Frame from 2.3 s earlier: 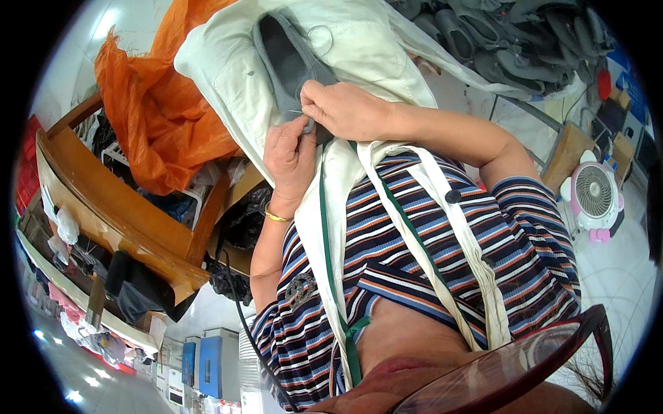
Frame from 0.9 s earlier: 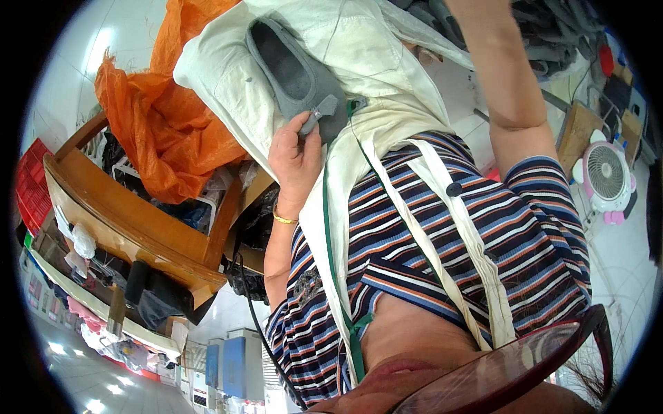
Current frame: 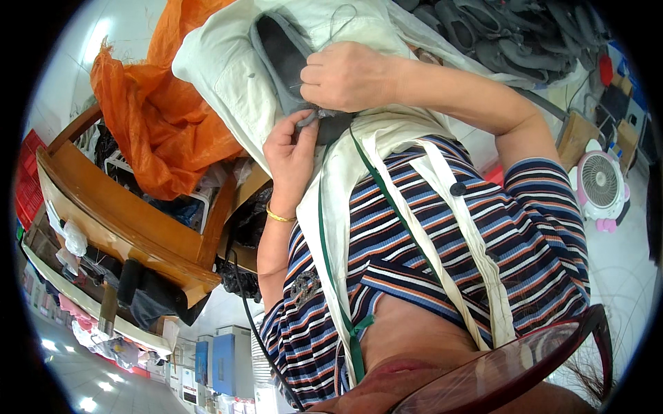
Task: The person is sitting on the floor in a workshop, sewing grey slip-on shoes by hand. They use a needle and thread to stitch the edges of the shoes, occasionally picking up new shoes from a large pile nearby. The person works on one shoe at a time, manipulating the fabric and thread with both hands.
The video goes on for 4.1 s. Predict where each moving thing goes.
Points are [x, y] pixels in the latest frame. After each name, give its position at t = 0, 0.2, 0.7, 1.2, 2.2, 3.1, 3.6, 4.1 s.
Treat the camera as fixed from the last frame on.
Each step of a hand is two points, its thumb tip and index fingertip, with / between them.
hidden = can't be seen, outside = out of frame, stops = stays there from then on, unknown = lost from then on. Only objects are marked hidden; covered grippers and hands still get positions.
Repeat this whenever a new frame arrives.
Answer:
grey slip-on shoe with bow: [293, 72] [292, 73] [296, 78] [236, 70] [258, 122] [263, 116] [261, 106] [264, 101]
sewing needle with grey thread: [302, 79] [287, 76] [282, 51] [339, 6] [226, 88] outside [315, 19] [252, 48]
left hand: [313, 123]/[311, 116] [312, 121]/[310, 116] [319, 131]/[303, 134] [200, 144]/[186, 136] [239, 122]/[224, 122] [241, 113]/[230, 117] [218, 93]/[228, 99] [218, 87]/[228, 94]
right hand: [321, 95]/[327, 90] [301, 86]/[311, 82] [289, 69]/[305, 66] [342, 6]/[356, 5] [251, 110]/[237, 101] outside [327, 23]/[319, 13] [259, 49]/[267, 40]

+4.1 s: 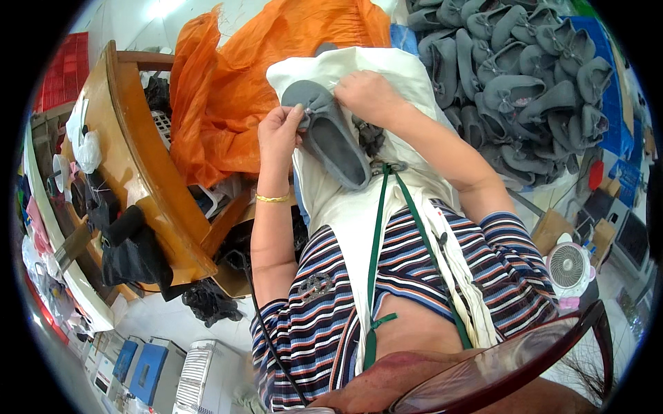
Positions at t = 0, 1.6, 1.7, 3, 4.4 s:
sewing needle with grey thread: [334, 91] [365, 137] [375, 131] [320, 115] [315, 116]
right hand: [338, 94]/[346, 91] [373, 142]/[369, 140] [384, 136]/[380, 133] [331, 121]/[329, 119] [321, 117]/[325, 113]

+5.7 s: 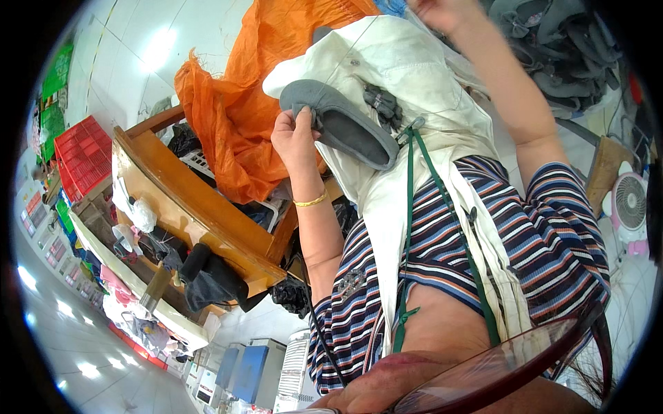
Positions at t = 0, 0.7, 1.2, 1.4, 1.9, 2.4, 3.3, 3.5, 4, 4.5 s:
grey slip-on shoe with bow: [339, 122] [340, 120] [342, 124] [341, 119] [365, 142] [371, 145] [368, 146] [368, 149] [369, 144] [373, 140]
sewing needle with grey thread: [410, 7] [312, 71] [293, 77] [304, 81] [366, 104] [367, 101] [363, 101] [363, 109] [424, 30] [486, 32]
left hand: [306, 106]/[306, 111] [315, 113]/[304, 103] [317, 110]/[299, 99] [314, 106]/[301, 95] [348, 104]/[352, 86] [368, 105]/[365, 114] [363, 114]/[362, 119] [361, 113]/[363, 116] [352, 111]/[356, 117] [367, 110]/[353, 123]
right hand: outside [327, 75]/[326, 72] [291, 64]/[296, 78] [302, 67]/[314, 83] [368, 86]/[370, 108] [375, 111]/[377, 103] [374, 102]/[374, 100] [371, 108]/[369, 106] [431, 26]/[433, 33] [501, 27]/[503, 34]

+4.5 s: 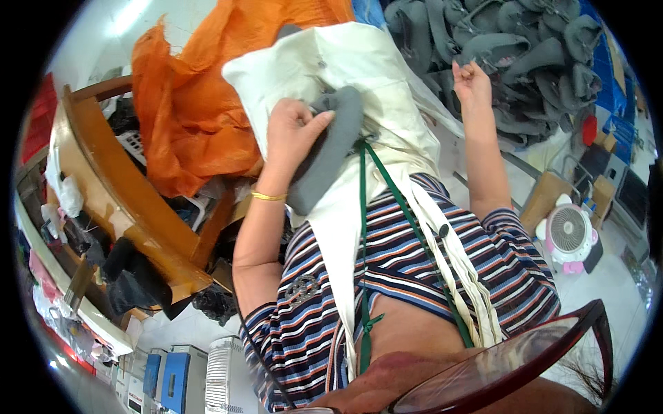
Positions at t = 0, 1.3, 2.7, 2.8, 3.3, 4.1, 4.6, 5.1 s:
grey slip-on shoe with bow: [326, 148] [328, 157] [321, 162] [322, 163] [329, 153] [331, 157] [320, 145] [306, 146]
sewing needle with grey thread: [456, 64] [369, 111] [316, 119] [317, 119] [478, 39] [505, 28] [358, 66] [334, 95]
left hand: [327, 116]/[309, 127] [332, 108]/[325, 104] [322, 122]/[324, 124] [324, 123]/[325, 124] [325, 122]/[322, 121] [337, 116]/[331, 120] [317, 108]/[313, 110] [300, 105]/[297, 105]
right hand: [472, 63]/[472, 69] [376, 112]/[381, 106] [327, 122]/[328, 118] [325, 120]/[326, 116] [488, 41]/[485, 48] [517, 31]/[511, 25] [375, 74]/[369, 69] [337, 112]/[344, 100]

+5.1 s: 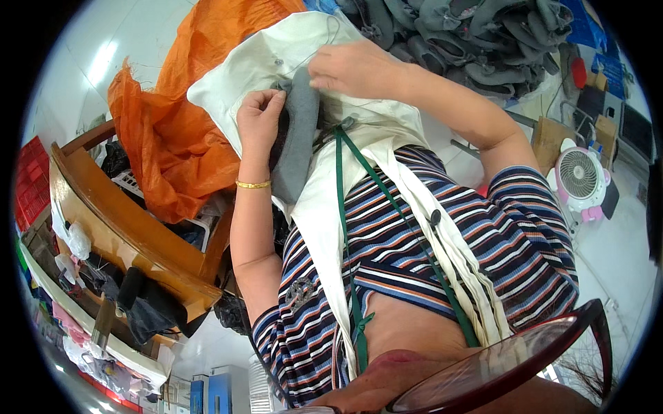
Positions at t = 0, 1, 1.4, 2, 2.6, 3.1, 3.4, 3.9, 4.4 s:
grey slip-on shoe with bow: [295, 135] [305, 135] [305, 135] [306, 134] [308, 127] [292, 100] [287, 110] [290, 107] [293, 106]
sewing needle with grey thread: [310, 76] [297, 86] [297, 89] [297, 90] [326, 81] [323, 55] [315, 66] [317, 66] [338, 80]
left hand: [281, 95]/[278, 96] [285, 92]/[288, 94] [287, 92]/[290, 94] [286, 91]/[289, 94] [306, 109]/[305, 117] [305, 124]/[305, 122] [303, 114]/[302, 106] [289, 118]/[290, 102] [307, 113]/[307, 106]
right hand: [315, 91]/[322, 79] [309, 97]/[312, 84] [309, 97]/[312, 85] [309, 98]/[316, 89] [342, 75]/[337, 73] [326, 65]/[334, 65] [313, 80]/[328, 78] [311, 84]/[328, 86] [331, 108]/[338, 106]

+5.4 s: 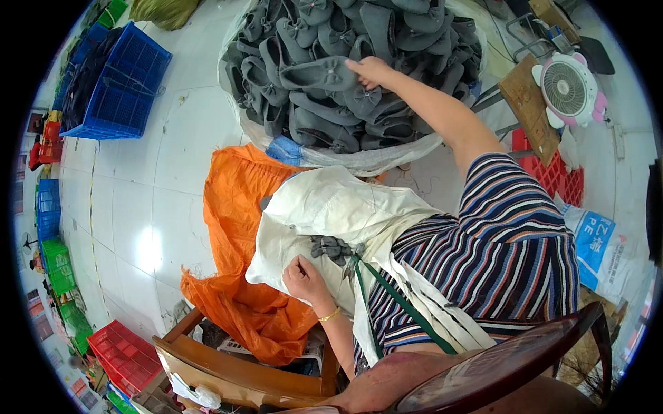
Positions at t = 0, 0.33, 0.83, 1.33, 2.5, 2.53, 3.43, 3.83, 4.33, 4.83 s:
grey slip-on shoe with bow: [319, 75] [329, 92] stops
sewing needle with grey thread: hidden hidden [307, 241] [325, 102] [310, 247] [309, 242] [329, 267] [333, 274] [334, 269] [325, 267]
small grey fabric bow: hidden hidden [320, 245] [327, 241] [317, 266] [317, 266] [332, 272] [341, 277] [343, 271] [327, 270]
left hand: [301, 260]/[299, 260] [301, 260]/[299, 260] [322, 253]/[325, 250] [326, 246]/[324, 242] [321, 265]/[318, 260] [321, 266]/[317, 262] [329, 278]/[321, 276] [337, 281]/[330, 278] [340, 278]/[333, 275] [333, 272]/[327, 269]
right hand: [341, 66]/[354, 79] [351, 97]/[351, 104] [302, 228]/[300, 230] [328, 101]/[329, 102] [315, 249]/[315, 247] [315, 247]/[315, 246] [338, 261]/[333, 263] [337, 268]/[334, 271] [337, 269]/[331, 267] [329, 262]/[320, 260]

